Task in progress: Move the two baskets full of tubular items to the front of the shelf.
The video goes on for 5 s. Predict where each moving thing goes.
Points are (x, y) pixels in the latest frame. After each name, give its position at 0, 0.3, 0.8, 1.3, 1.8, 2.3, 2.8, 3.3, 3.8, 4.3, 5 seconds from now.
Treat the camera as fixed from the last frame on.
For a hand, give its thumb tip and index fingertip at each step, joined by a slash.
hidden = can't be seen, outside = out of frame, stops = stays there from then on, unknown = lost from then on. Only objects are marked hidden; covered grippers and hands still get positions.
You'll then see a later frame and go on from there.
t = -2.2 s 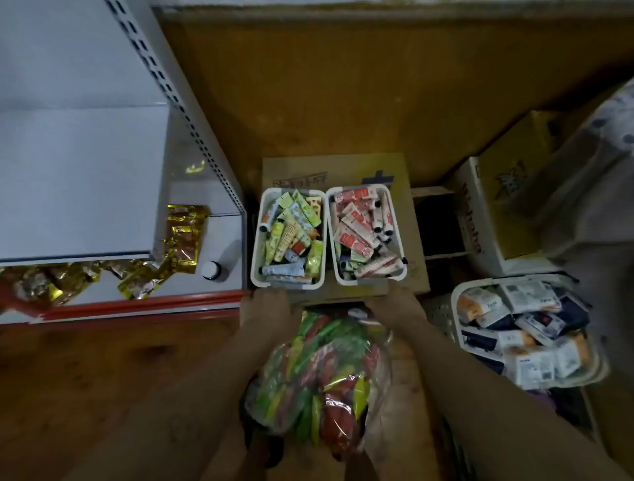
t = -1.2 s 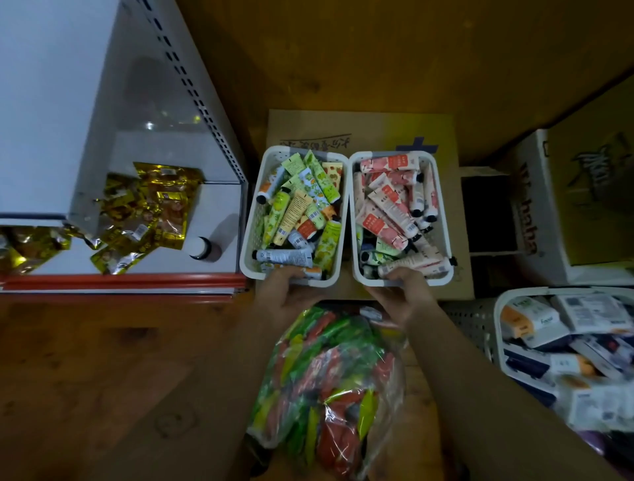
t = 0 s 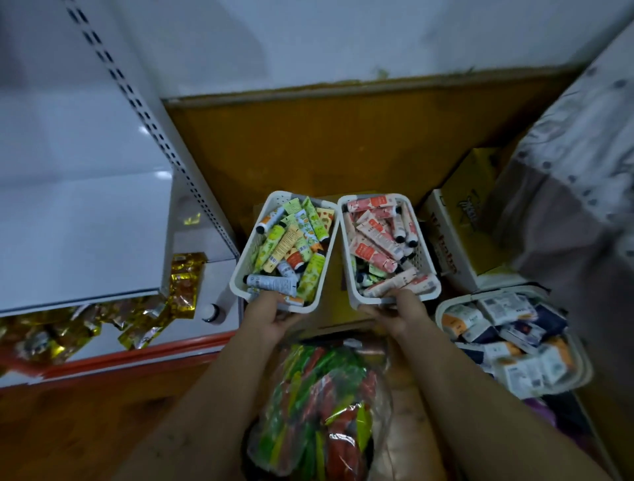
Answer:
white basket of green and assorted tubes: (286, 252) (318, 202) (411, 191) outside hidden hidden hidden hidden hidden hidden hidden
white basket of pink tubes: (387, 250) (458, 215) outside hidden hidden hidden hidden hidden hidden hidden hidden
left hand: (286, 305)/(282, 289) (314, 268)/(305, 243) (372, 282)/(367, 238) outside unknown
right hand: (379, 299)/(389, 285) (438, 283)/(450, 267) (553, 386)/(589, 349) outside unknown

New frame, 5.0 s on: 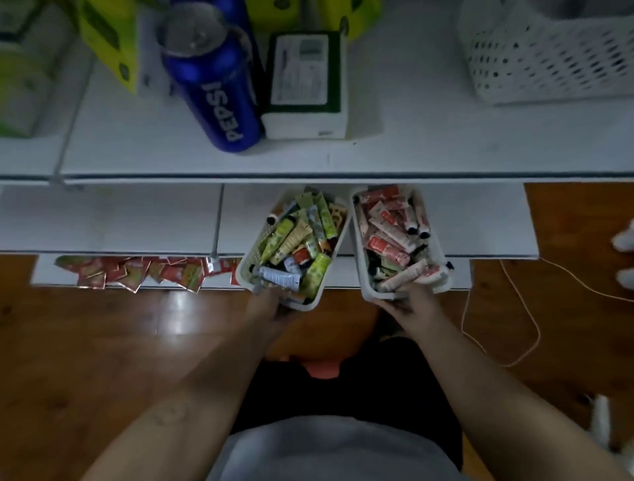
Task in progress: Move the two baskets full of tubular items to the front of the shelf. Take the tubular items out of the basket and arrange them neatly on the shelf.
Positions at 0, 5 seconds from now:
white basket of green and assorted tubes: (294, 248) (288, 309)
white basket of pink tubes: (398, 242) (354, 314)
left hand: (291, 299)/(287, 278) (273, 296)/(266, 293)
right hand: (386, 293)/(390, 276) (370, 301)/(375, 302)

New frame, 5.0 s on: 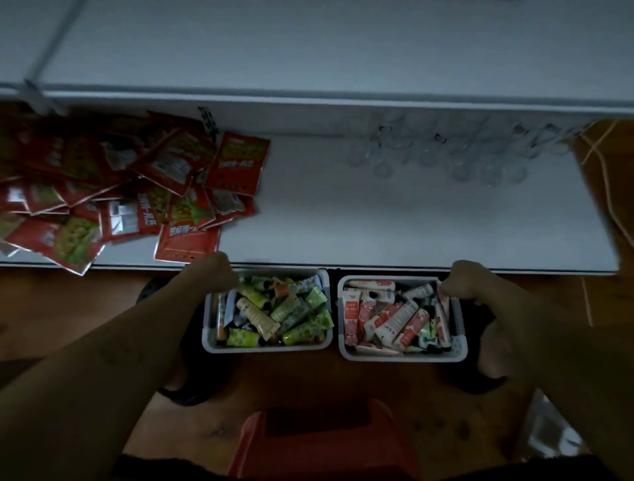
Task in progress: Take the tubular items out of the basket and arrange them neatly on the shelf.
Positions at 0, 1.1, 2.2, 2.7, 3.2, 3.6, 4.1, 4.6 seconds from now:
white basket of green and assorted tubes: (268, 310) (250, 306) stops
white basket of pink tubes: (401, 318) (389, 309) (389, 309) (389, 309) (389, 309) (389, 309) (389, 309) hidden
cream strawberry-print tube with red base: (258, 317) (259, 321) (231, 281) (228, 294) (231, 275) (222, 211) (161, 23) outside
cream strawberry-print tube with red base: hidden hidden (269, 285) (267, 292) (268, 285) (278, 222) (264, 80) outside
left hand: (239, 279)/(226, 275) (252, 323)/(269, 304) (227, 276)/(229, 280) (224, 287)/(228, 288) (231, 263)/(230, 273) (223, 196)/(234, 207) outside outside
right hand: (441, 288)/(450, 290) (289, 308)/(275, 287) (272, 297)/(268, 296) (282, 289)/(275, 291) (278, 283)/(261, 283) (272, 223)/(279, 219) (234, 98)/(263, 33) outside

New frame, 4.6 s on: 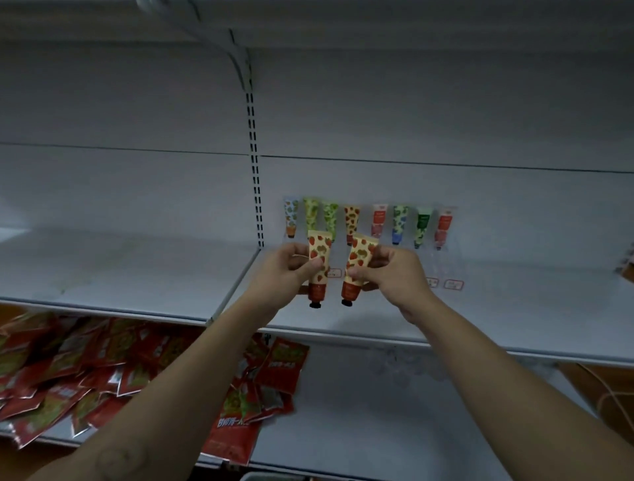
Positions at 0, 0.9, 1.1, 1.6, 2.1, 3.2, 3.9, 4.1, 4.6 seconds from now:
cream strawberry-print tube with red base: (318, 268) (328, 241) (327, 236) (334, 236) (330, 231) (323, 228) (334, 227) (337, 224) (354, 230)
cream strawberry-print tube with red base: (358, 269) (370, 240) (369, 222) (355, 219) (354, 225) (354, 221) (351, 221) (353, 222) (354, 210)
left hand: (319, 259)/(317, 258) (328, 234)/(328, 233) (326, 232)/(325, 231) (333, 230)/(333, 229) (329, 228)/(329, 227) (322, 225)/(321, 223) (333, 225)/(332, 222) (336, 224)/(335, 219) (352, 226)/(350, 222)
right hand: (346, 270)/(353, 265) (367, 240)/(369, 243) (369, 222)/(379, 225) (356, 217)/(367, 219) (355, 226)/(365, 228) (358, 222)/(360, 219) (359, 219)/(361, 222) (362, 223)/(364, 224) (364, 226)/(363, 224)

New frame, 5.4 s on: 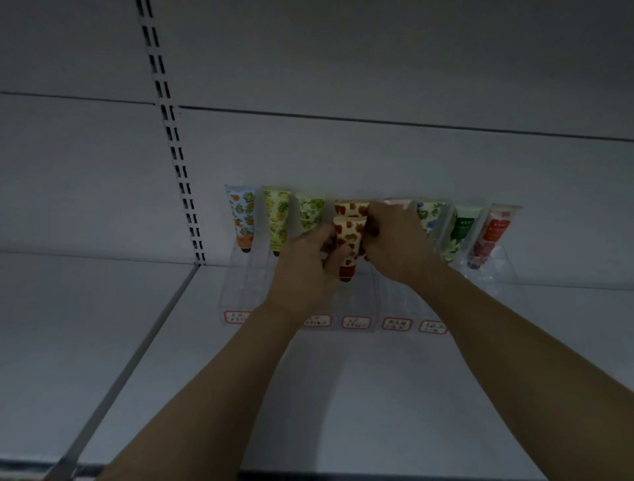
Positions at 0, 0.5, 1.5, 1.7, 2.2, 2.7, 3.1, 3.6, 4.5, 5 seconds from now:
left hand: (343, 241)/(340, 239) (343, 244)/(341, 239) (350, 250)/(336, 247) (349, 252)/(337, 248) (343, 255)/(331, 254) (352, 254)/(334, 254) (341, 257)/(323, 233) outside/(314, 424) outside outside
right hand: (365, 225)/(361, 229) (361, 227)/(360, 231) (353, 244)/(363, 252) (352, 249)/(350, 251) (351, 251)/(355, 258) (361, 247)/(349, 254) (373, 276)/(376, 246) outside/(376, 406) outside outside

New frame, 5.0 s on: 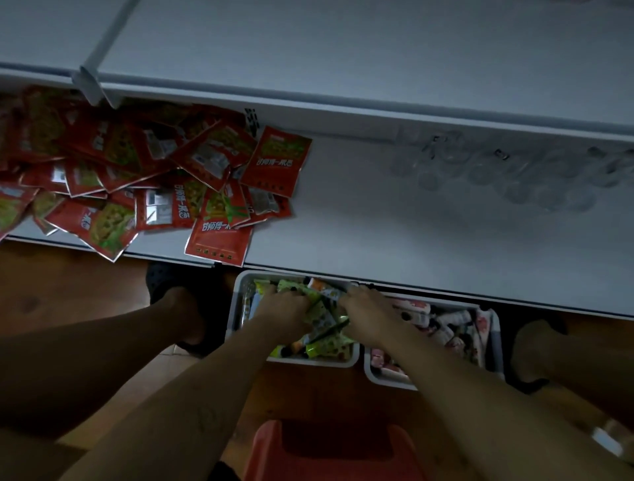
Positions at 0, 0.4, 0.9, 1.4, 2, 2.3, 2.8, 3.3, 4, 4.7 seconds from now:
green fruit-print tube with black cap: (313, 315) (313, 312) (305, 288) (303, 216) outside outside outside outside outside outside
green fruit-print tube with black cap: (329, 345) (329, 344) (339, 308) (353, 243) outside outside outside outside outside outside
left hand: (312, 324)/(306, 303) (311, 326)/(307, 307) (300, 294)/(299, 298) (312, 209)/(307, 212) outside outside outside outside outside outside
right hand: (347, 327)/(341, 311) (353, 339)/(340, 322) (343, 301)/(344, 306) (322, 240)/(335, 219) outside outside outside outside outside outside

